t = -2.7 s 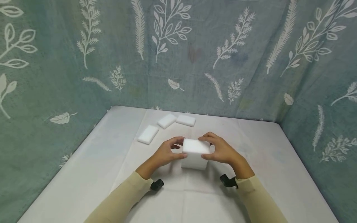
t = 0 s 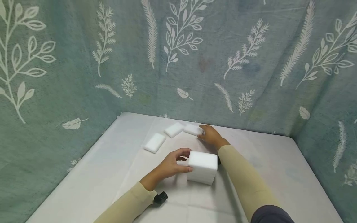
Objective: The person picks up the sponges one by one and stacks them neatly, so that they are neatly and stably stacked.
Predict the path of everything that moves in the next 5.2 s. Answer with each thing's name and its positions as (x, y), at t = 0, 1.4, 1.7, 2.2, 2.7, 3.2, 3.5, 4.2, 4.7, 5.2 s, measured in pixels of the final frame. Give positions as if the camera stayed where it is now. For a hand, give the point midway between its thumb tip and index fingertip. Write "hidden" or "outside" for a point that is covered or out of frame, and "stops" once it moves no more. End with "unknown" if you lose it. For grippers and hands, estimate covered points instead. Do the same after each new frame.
white rectangular sponge: (193, 129) (204, 136) (208, 139) (210, 138) (212, 140) (213, 142) (212, 146) (207, 152) (206, 156) (205, 157)
right hand: (192, 130) (203, 137) (206, 139) (208, 138) (210, 141) (212, 144) (212, 147) (207, 154) (206, 157) (205, 159)

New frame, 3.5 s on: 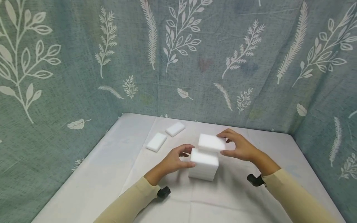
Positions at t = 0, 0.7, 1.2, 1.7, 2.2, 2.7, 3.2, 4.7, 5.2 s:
white rectangular sponge: (212, 143) (207, 149) (205, 152) stops
left hand: (188, 155) (188, 155) (188, 155) (188, 155) (188, 155) (188, 155) (189, 154) (185, 154) (172, 146)
right hand: (211, 144) (207, 151) (206, 154) (205, 155) (204, 156) (204, 156) (205, 154) stops

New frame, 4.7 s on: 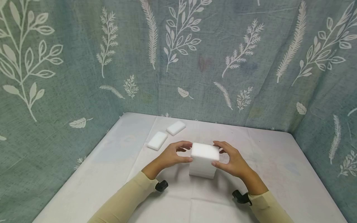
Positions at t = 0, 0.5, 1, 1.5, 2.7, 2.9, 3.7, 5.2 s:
white rectangular sponge: (157, 141) (157, 141) (157, 141) (158, 139) (165, 133) (169, 132) (182, 136) (200, 145)
left hand: (186, 152) (172, 145) (156, 141) (148, 142) (153, 135) (157, 134) (170, 136) (185, 145)

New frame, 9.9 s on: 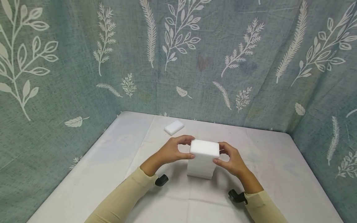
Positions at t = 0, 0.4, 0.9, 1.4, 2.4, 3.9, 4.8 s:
left hand: (188, 147) (188, 147) (188, 147) (187, 147) (170, 132) (165, 127) (164, 128)

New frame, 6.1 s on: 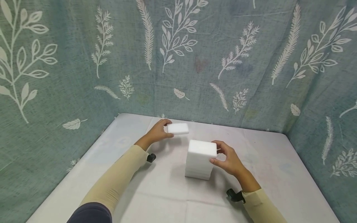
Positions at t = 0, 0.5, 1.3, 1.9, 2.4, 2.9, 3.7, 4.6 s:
white rectangular sponge: (178, 129) (182, 126) (192, 128) (199, 136) (203, 140) (204, 142) (204, 144) (203, 146)
left hand: (166, 129) (171, 127) (179, 128) (185, 136) (189, 139) (190, 142) (190, 144) (190, 145)

